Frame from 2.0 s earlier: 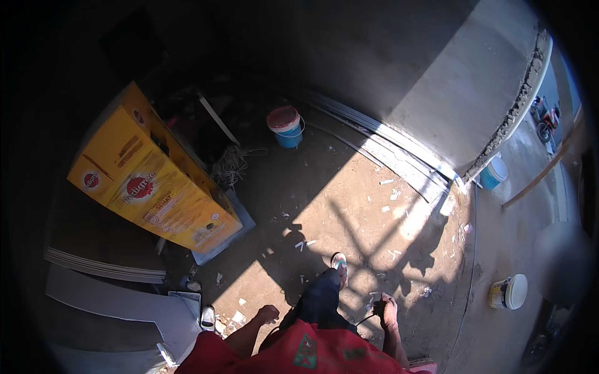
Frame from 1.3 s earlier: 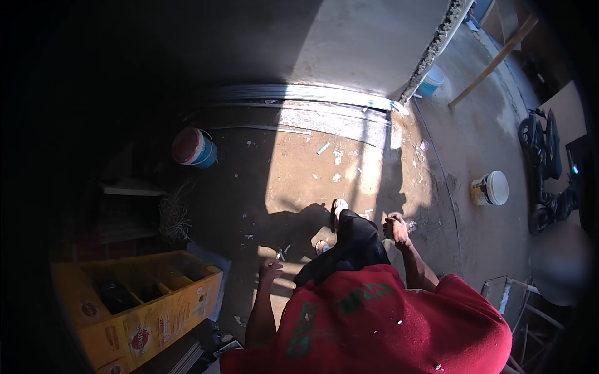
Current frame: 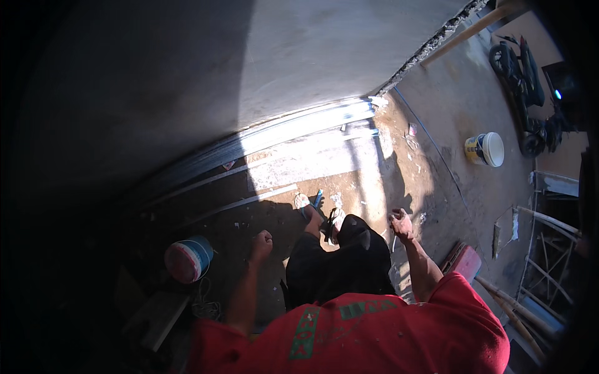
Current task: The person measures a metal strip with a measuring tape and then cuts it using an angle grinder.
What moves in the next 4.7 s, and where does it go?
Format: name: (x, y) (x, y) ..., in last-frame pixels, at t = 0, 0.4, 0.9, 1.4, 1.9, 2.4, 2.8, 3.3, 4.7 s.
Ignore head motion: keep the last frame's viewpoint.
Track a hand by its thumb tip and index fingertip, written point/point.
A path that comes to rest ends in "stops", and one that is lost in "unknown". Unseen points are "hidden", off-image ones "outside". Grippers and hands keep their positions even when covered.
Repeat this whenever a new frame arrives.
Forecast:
long silver metal strips: (262, 147) (262, 147) (262, 147) (262, 147) (252, 147) (251, 157) (254, 160) (275, 155) (297, 147)
green tape measure: (394, 223) (361, 191) (321, 140) (309, 123) (309, 123) (328, 132) (329, 137) (323, 136) (372, 137)
left hand: (269, 240)/(270, 237) (268, 206)/(269, 205) (267, 163)/(266, 157) (259, 143)/(257, 137) (260, 146)/(257, 137) (269, 156)/(269, 148) (271, 158)/(271, 151) (265, 165)/(264, 153) (263, 160)/(259, 158)
right hand: (389, 216)/(393, 210) (352, 188)/(355, 184) (320, 140)/(314, 132) (310, 124)/(304, 119) (310, 125)/(305, 120) (331, 133)/(324, 130) (327, 140)/(320, 133) (326, 139)/(324, 136) (378, 128)/(375, 127)

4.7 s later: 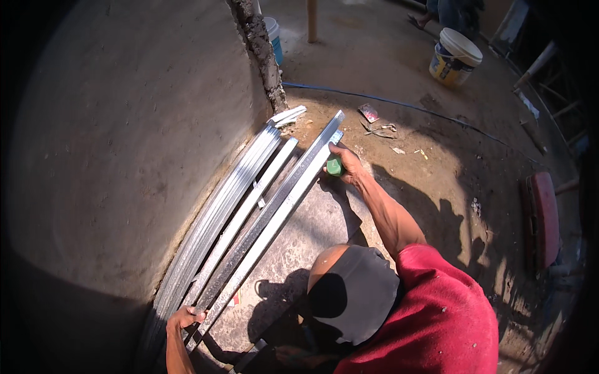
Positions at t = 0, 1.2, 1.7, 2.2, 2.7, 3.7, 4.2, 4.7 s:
long silver metal strips: (234, 274) (241, 271) (245, 268) (248, 267) (239, 210) hidden hidden hidden
green tape measure: (334, 166) (351, 151) (355, 151) (363, 150) (380, 99) hidden hidden hidden
left hand: (206, 317)/(204, 315) (214, 321)/(211, 320) (216, 318)/(211, 320) (223, 320)/(219, 320) (206, 318)/(208, 317) (117, 212)/(157, 211) unknown
right hand: (328, 144)/(323, 147) (348, 127)/(341, 129) (349, 129)/(345, 132) (356, 128)/(351, 130) (378, 70)/(368, 75) unknown

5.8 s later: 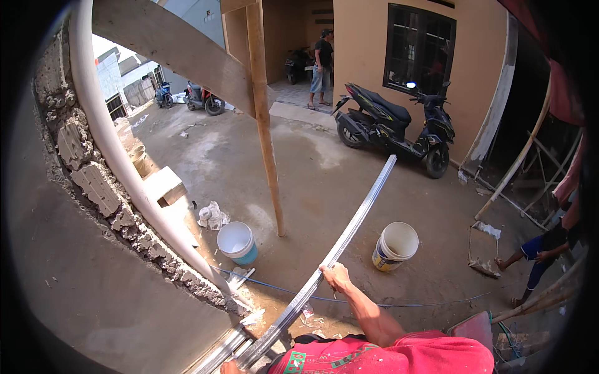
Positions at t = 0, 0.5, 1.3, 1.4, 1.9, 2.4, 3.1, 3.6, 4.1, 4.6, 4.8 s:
long silver metal strips: (295, 307) (297, 251) (299, 204) (299, 200) (289, 187) (293, 164) (297, 161) (285, 162) (271, 165) (272, 176) (270, 181)
green tape measure: hidden (348, 203) (329, 151) (325, 147) (312, 125) (297, 110) (279, 120) (264, 126) (244, 133) (226, 130) (219, 133)
left hand: (248, 372)/(234, 364) (270, 293)/(265, 285) (300, 219)/(293, 219) (300, 213)/(294, 213) (294, 179)/(290, 180) (297, 155)/(293, 156) (303, 160)/(299, 162) (297, 177)/(295, 180) (281, 170)/(279, 173) (260, 156)/(258, 159) (253, 158)/(252, 161)
right hand: (322, 267)/(325, 268) (338, 189)/(340, 195) (319, 142)/(321, 146) (314, 139)/(317, 144) (302, 118)/(304, 123) (287, 106)/(290, 110) (269, 117)/(272, 120) (255, 123)/(258, 126) (234, 132)/(238, 135) (218, 130)/(220, 132) (213, 135)/(214, 137)

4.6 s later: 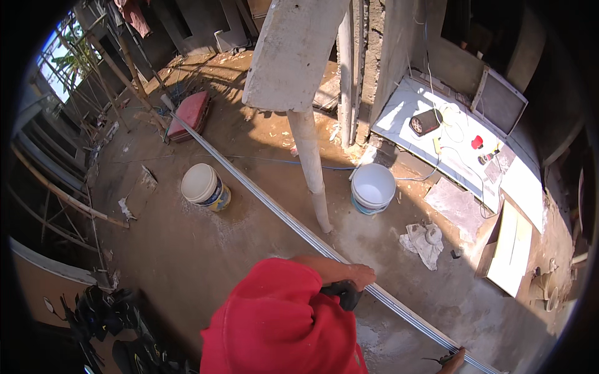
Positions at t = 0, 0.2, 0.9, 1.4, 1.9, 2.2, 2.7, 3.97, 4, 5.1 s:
long silver metal strips: (332, 255) (341, 263) (386, 282) (415, 292) (405, 294) (403, 298) (421, 299) (419, 292) (420, 292) (430, 297)
green tape measure: (447, 358) (460, 357) hidden hidden hidden (474, 341) (458, 326) (467, 302) (466, 300) (458, 319)
left hand: (359, 286)/(363, 283) (374, 295)/(377, 291) (420, 308)/(423, 304) (443, 316)/(445, 311) (441, 318)/(443, 312) (425, 314)/(426, 309) (412, 300)/(416, 295) (413, 294)/(416, 288) (414, 294)/(417, 288) (419, 291)/(418, 288)
right hand: (465, 347)/(457, 349) (468, 343)/(466, 347) (490, 336)/(485, 337) (500, 327)/(496, 327) (489, 346)/(487, 343) (482, 332)/(477, 334) (459, 321)/(460, 320) (470, 293)/(466, 298) (471, 291)/(466, 295) (461, 312)/(462, 312)

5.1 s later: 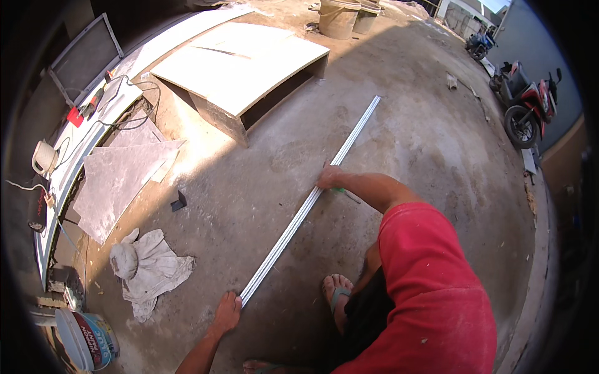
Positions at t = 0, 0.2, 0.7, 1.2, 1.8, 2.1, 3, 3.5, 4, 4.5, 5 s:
long silver metal strips: (256, 280) (251, 284) (224, 318) stops
green tape measure: (336, 187) (332, 187) (258, 214) (229, 235) (201, 263) (184, 352) (281, 234) (292, 224) (297, 225) (243, 278) (195, 364)
left hand: (239, 300)/(235, 299) (236, 300)/(232, 300) (213, 236)/(220, 242) (221, 224)/(213, 230) (208, 256)/(204, 255) (193, 340)/(198, 347) (292, 218)/(293, 224) (300, 210)/(303, 217) (307, 209)/(306, 219) (251, 270)/(250, 281) (199, 359)/(199, 361)
right hand: (320, 181)/(324, 177) (312, 188)/(318, 167) (238, 198)/(241, 205) (226, 230)/(228, 231) (232, 209)/(235, 212) (318, 129)/(317, 136) (329, 170)/(324, 175) (332, 167)/(330, 169) (333, 169)/(332, 172) (333, 165)/(332, 168) (338, 159)/(339, 161)

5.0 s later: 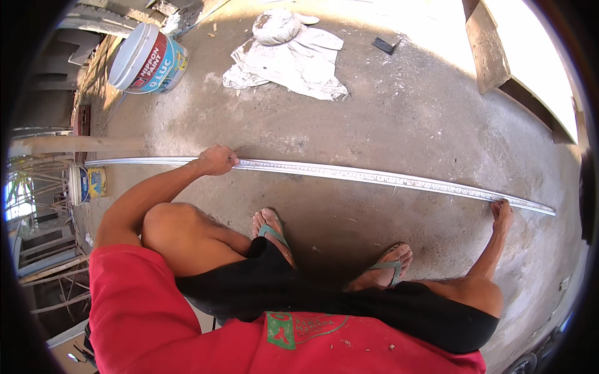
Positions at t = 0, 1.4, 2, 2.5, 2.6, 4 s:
green tape measure: (226, 162) (209, 166) (140, 162) (149, 164) stops
left hand: (236, 162)/(233, 162) (214, 171)/(219, 168) (145, 163)/(146, 164) (154, 164)/(154, 163) stops
right hand: (504, 198)/(501, 199) (287, 176)/(284, 166) (301, 178)/(297, 170) (304, 180)/(302, 168) (307, 183)/(305, 168) (172, 168)/(167, 159)

